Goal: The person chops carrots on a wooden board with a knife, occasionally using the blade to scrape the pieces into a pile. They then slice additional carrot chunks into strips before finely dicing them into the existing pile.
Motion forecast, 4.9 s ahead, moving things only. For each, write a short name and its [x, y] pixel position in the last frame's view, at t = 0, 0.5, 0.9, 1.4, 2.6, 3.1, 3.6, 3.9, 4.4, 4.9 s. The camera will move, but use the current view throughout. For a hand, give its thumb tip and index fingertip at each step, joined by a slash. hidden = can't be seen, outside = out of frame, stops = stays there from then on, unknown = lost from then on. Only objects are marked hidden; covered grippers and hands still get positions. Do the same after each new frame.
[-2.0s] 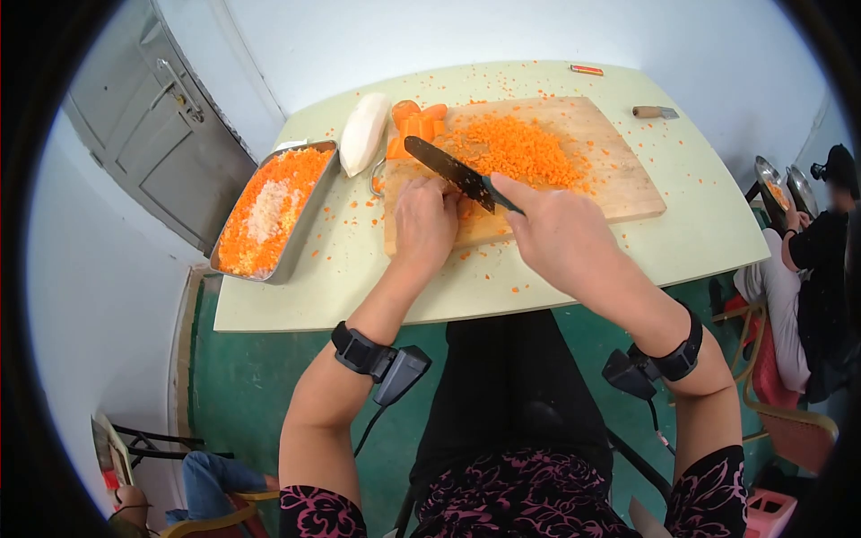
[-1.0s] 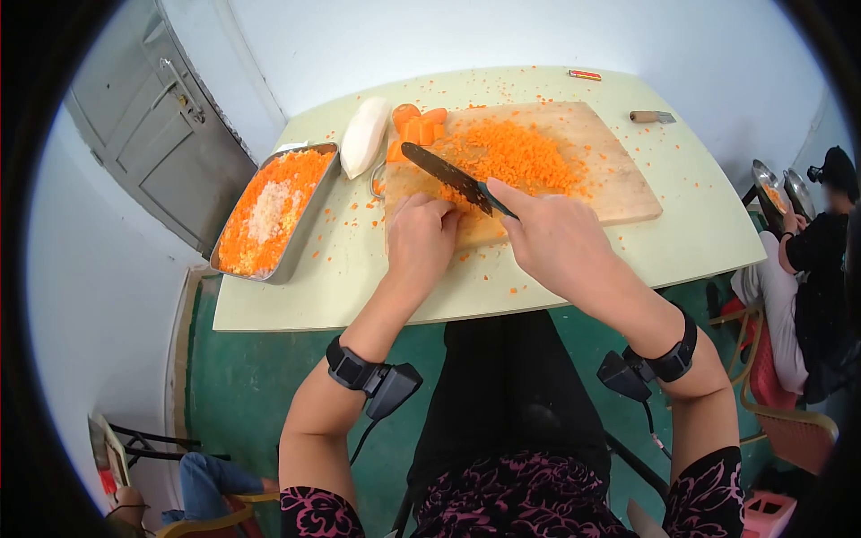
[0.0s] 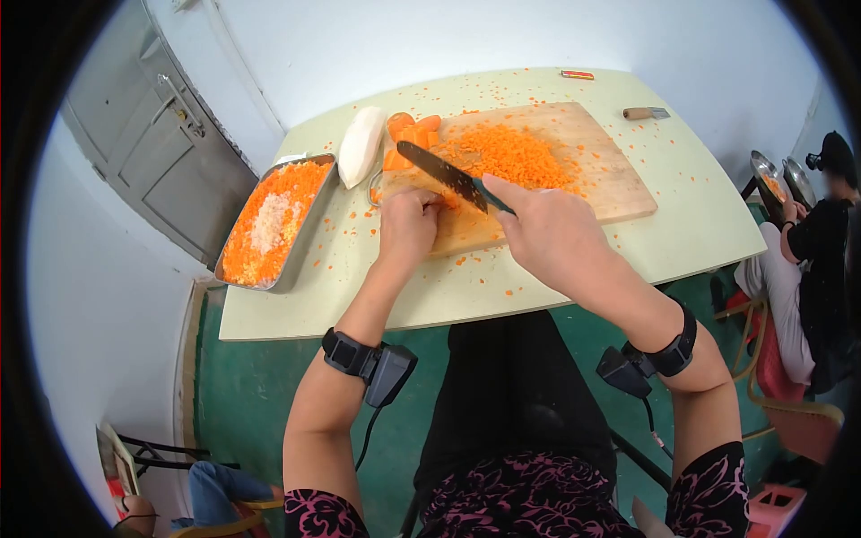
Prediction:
black kitchen knife: [461, 183] [458, 188] [458, 172] [452, 181] [449, 185] [449, 170] [455, 185] [448, 188] [456, 186] [452, 180]
left hand: [433, 203]/[434, 196] [434, 203]/[437, 198] [428, 204]/[430, 193] [429, 203]/[428, 194] [434, 207]/[435, 203] [429, 205]/[428, 200] [426, 205]/[425, 197] [415, 204]/[412, 186] [423, 206]/[423, 187] [432, 206]/[432, 202]
right hand: [513, 217]/[494, 180] [506, 216]/[493, 184] [511, 214]/[500, 181] [500, 217]/[488, 182] [493, 217]/[485, 185] [497, 207]/[490, 172] [500, 212]/[487, 182] [496, 217]/[485, 183] [500, 215]/[489, 184] [502, 212]/[498, 179]

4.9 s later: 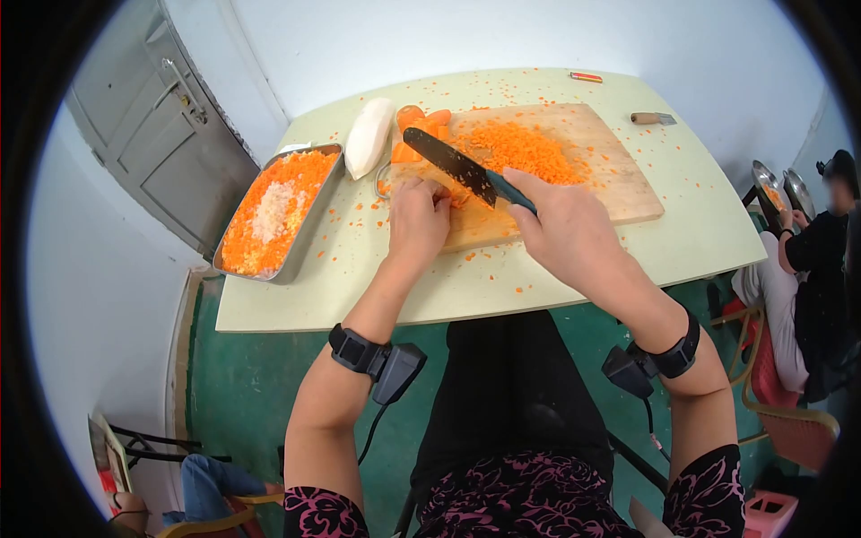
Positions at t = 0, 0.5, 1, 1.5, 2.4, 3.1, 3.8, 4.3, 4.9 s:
black kitchen knife: [470, 174] [462, 185] [462, 168] [474, 185] [508, 151] [543, 123] [565, 114] [565, 125] [561, 129]
carrot chunk: hidden hidden hidden hidden hidden [413, 151] [406, 146] [409, 134] [419, 129]
left hand: [442, 200]/[443, 196] [443, 199]/[444, 194] [447, 202]/[450, 197] [405, 182]/[401, 162] [388, 180]/[356, 149] [404, 183]/[385, 151] [406, 158]/[398, 139] [402, 135]/[401, 130] [415, 137]/[426, 114]
right hand: [519, 209]/[515, 175] [508, 215]/[503, 181] [507, 212]/[502, 177] [518, 221]/[503, 185] [549, 189]/[541, 161] [579, 158]/[575, 130] [589, 134]/[589, 144] [585, 148]/[581, 152] [583, 153]/[578, 157]

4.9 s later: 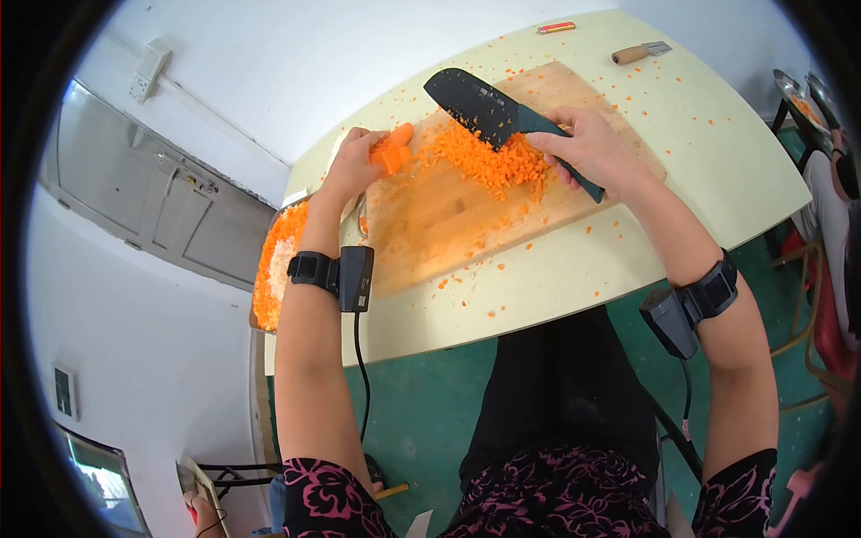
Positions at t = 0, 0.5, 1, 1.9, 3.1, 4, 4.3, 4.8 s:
black kitchen knife: [500, 117] [499, 119] [500, 120] [487, 109] [459, 171] [451, 171] [440, 172] [455, 184]
carrot chunk: [381, 156] [382, 157] [380, 170] [423, 207] [451, 208] [455, 196] [456, 199] [452, 207]
left hand: [378, 165]/[383, 137] [381, 168]/[379, 145] [378, 180]/[374, 169] [419, 231]/[410, 201] [449, 234]/[436, 213] [457, 227]/[457, 207] [450, 222]/[458, 207] [445, 230]/[457, 209]
right hand: [531, 138]/[536, 140] [530, 139]/[537, 143] [531, 140]/[538, 146] [538, 143]/[532, 130] [526, 198]/[509, 174] [517, 220]/[492, 176] [523, 233]/[475, 179] [550, 250]/[492, 187]

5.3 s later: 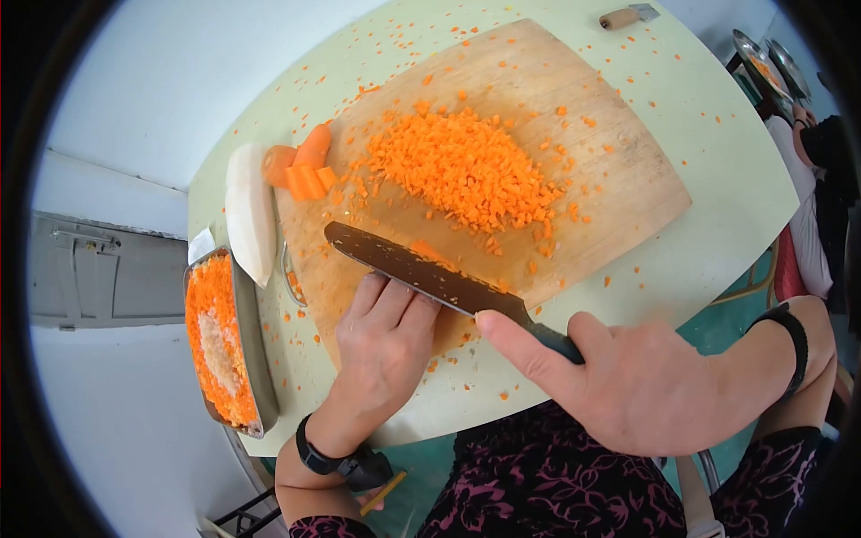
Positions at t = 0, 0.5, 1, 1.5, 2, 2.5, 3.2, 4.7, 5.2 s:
black kitchen knife: [452, 288] [416, 256] [400, 238] [426, 260] [414, 243] [403, 273] [399, 257] [399, 283] [393, 259]
left hand: [421, 308]/[436, 279] [422, 304]/[434, 275] [423, 304]/[430, 275] [420, 305]/[431, 271] [424, 305]/[429, 279] [422, 303]/[428, 279] [424, 307]/[428, 278] [431, 305]/[431, 288] [431, 309]/[428, 295]
right hand: [583, 379]/[493, 330] [570, 356]/[463, 284] [535, 314]/[447, 246] [563, 330]/[478, 265] [522, 299]/[437, 231] [552, 328]/[461, 279] [525, 307]/[432, 249] [527, 334]/[451, 274] [486, 306]/[418, 241]

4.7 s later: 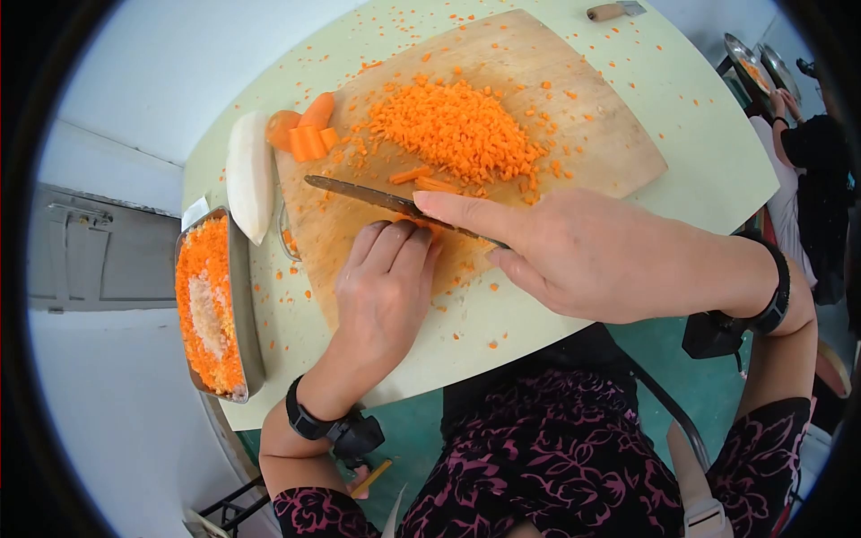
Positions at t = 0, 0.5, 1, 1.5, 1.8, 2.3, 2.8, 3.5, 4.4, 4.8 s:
black kitchen knife: [401, 206] [396, 187] [388, 211] [375, 191] [384, 211] [386, 212] [392, 211] [372, 200] [355, 205] [377, 203]
right hand: [519, 256]/[448, 200] [480, 231]/[419, 175] [520, 270]/[449, 210] [454, 224]/[392, 170] [497, 260]/[440, 204] [513, 271]/[437, 207] [525, 274]/[446, 210] [473, 244]/[402, 186] [466, 251]/[392, 200] [488, 251]/[412, 193]

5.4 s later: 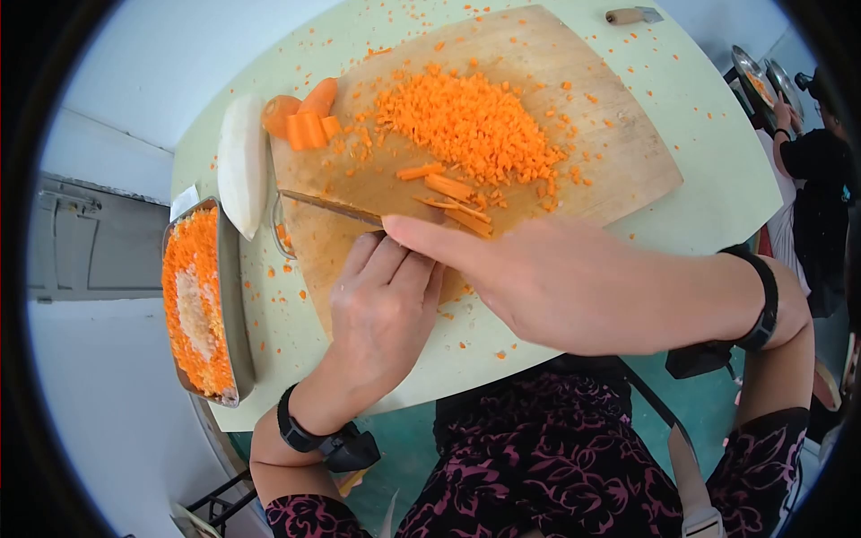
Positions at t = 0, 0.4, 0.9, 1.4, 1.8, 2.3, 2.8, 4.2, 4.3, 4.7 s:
black kitchen knife: [363, 217] [391, 218] [373, 222] [387, 223] [383, 233] [387, 201] [378, 240] [394, 239] [389, 237] [372, 224]
carrot chunk: [423, 238] [422, 240] [423, 241] [424, 243] [412, 249] [418, 245] [410, 252] [408, 248] [406, 247] hidden
left hand: [424, 264]/[428, 250] [428, 266]/[430, 251] [421, 269]/[429, 252] [420, 273]/[429, 254] [413, 276]/[427, 256] [418, 272]/[425, 258] [411, 277]/[424, 260] [412, 292]/[423, 257] stops
right hand: [490, 276]/[415, 213] [511, 277]/[434, 205] [500, 291]/[421, 226] [508, 283]/[429, 210] [521, 304]/[439, 235] [479, 254]/[416, 186] [515, 306]/[432, 238] [529, 308]/[449, 233] [527, 307]/[444, 235] [480, 275]/[409, 209]

